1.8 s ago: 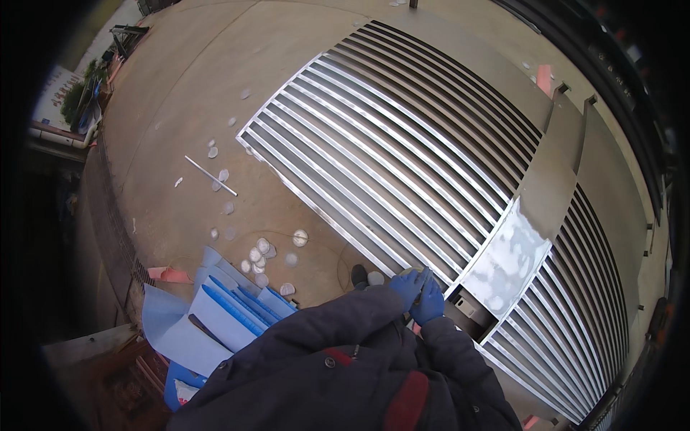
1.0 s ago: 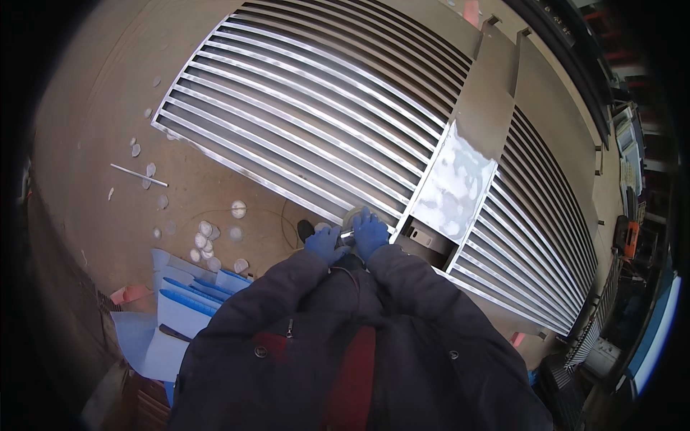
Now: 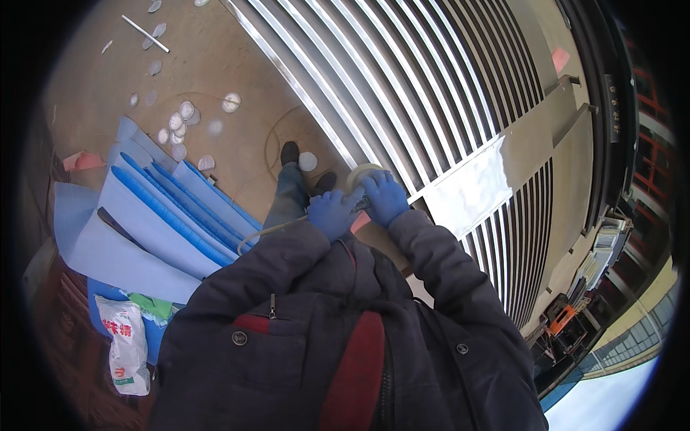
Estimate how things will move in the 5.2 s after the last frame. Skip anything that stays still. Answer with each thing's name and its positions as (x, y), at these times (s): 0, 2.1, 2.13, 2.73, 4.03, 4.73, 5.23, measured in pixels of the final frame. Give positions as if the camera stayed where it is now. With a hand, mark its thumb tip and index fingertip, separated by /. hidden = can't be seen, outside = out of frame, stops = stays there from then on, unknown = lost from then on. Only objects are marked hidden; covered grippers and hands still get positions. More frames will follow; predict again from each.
pneumatic disc sander with air hose: (367, 186) (375, 201) (375, 197) (377, 202) (294, 83) (302, 84) (298, 74)
left hand: (357, 216)/(361, 190) (369, 226)/(371, 201) (368, 226)/(371, 200) (366, 232)/(375, 204) (285, 116)/(286, 83) (293, 115)/(291, 86) (295, 109)/(287, 79)
right hand: (368, 199)/(364, 180) (378, 212)/(374, 191) (378, 211)/(374, 191) (378, 216)/(378, 198) (300, 96)/(291, 77) (308, 97)/(298, 76) (303, 88)/(293, 67)

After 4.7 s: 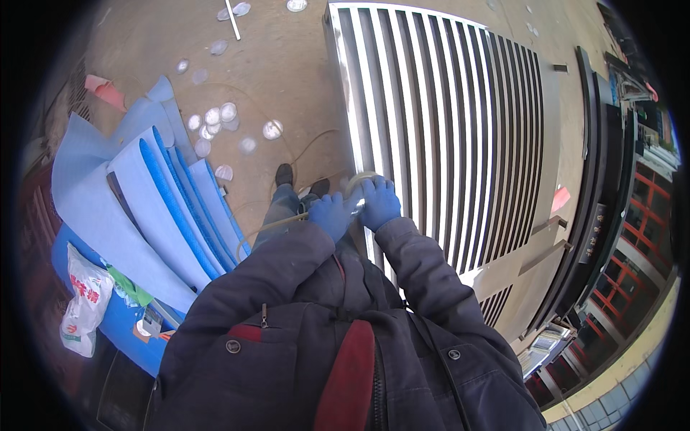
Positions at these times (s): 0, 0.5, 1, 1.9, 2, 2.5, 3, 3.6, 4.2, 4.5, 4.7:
pneumatic disc sander with air hose: (364, 191) (365, 180) (366, 198) (360, 171) (359, 164) (352, 117) (348, 79) (344, 32) (336, 21) (342, 40) (335, 26)
left hand: (346, 214)/(355, 188) (350, 208)/(354, 179) (352, 224)/(355, 197) (346, 198)/(350, 168) (344, 190)/(349, 161) (331, 145)/(344, 117) (331, 104)/(345, 74) (335, 52)/(342, 26) (326, 44)/(331, 20) (324, 57)/(341, 33) (315, 39)/(331, 18)
right hand: (363, 204)/(364, 182) (364, 194)/(364, 172) (365, 212)/(366, 188) (358, 186)/(360, 158) (357, 180)/(360, 152) (348, 133)/(350, 107) (350, 99)/(348, 69) (348, 49)/(345, 24) (342, 36)/(337, 14) (342, 55)/(346, 30) (333, 39)/(340, 15)

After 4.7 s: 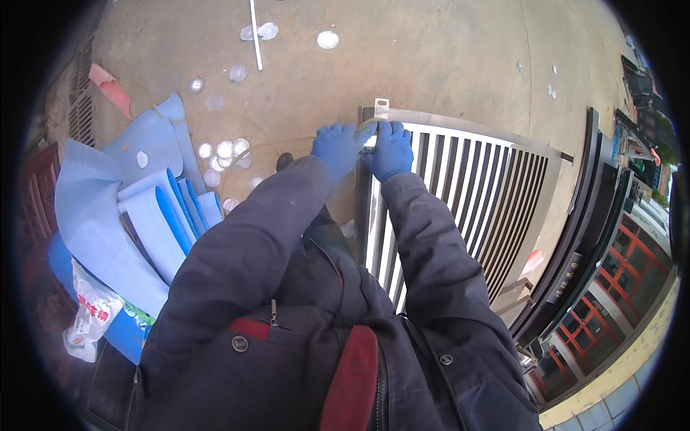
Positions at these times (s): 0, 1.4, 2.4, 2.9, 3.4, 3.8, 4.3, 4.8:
pneumatic disc sander with air hose: (374, 138) (377, 172) (375, 179) (376, 166) (376, 175) (373, 202) (371, 207) (369, 199)
left hand: (352, 149)/(372, 127) (366, 194)/(379, 171) (366, 194)/(378, 169) (366, 190)/(378, 165) (363, 197)/(374, 174) (361, 223)/(375, 203) (359, 225)/(373, 207) (355, 218)/(367, 198)
right hand: (368, 151)/(381, 126) (370, 184)/(382, 170) (370, 185)/(375, 173) (372, 181)/(378, 168) (369, 186)/(377, 173) (367, 215)/(373, 204) (365, 220)/(370, 209) (364, 211)/(371, 197)

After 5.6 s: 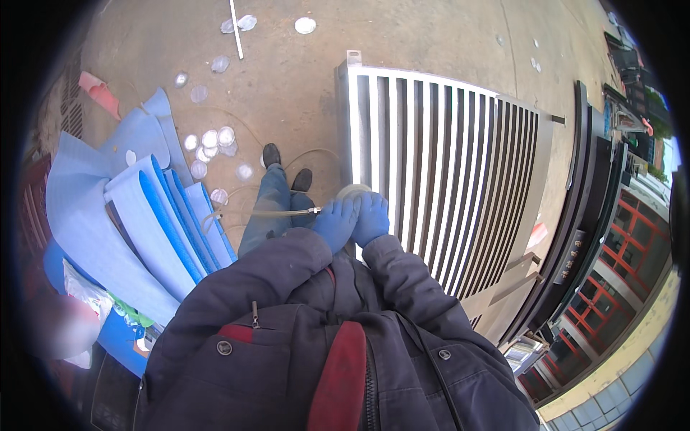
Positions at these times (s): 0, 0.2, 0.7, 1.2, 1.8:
pneumatic disc sander with air hose: (355, 200) (358, 165) (353, 172) (329, 185) (244, 165)
left hand: (346, 215)/(355, 195) (345, 184)/(354, 164) (339, 192)/(346, 175) (316, 207)/(309, 183) (238, 182)/(228, 163)
right hand: (348, 209)/(354, 192) (351, 179)/(360, 164) (348, 183)/(355, 165) (319, 202)/(328, 175) (359, 222)/(374, 211)

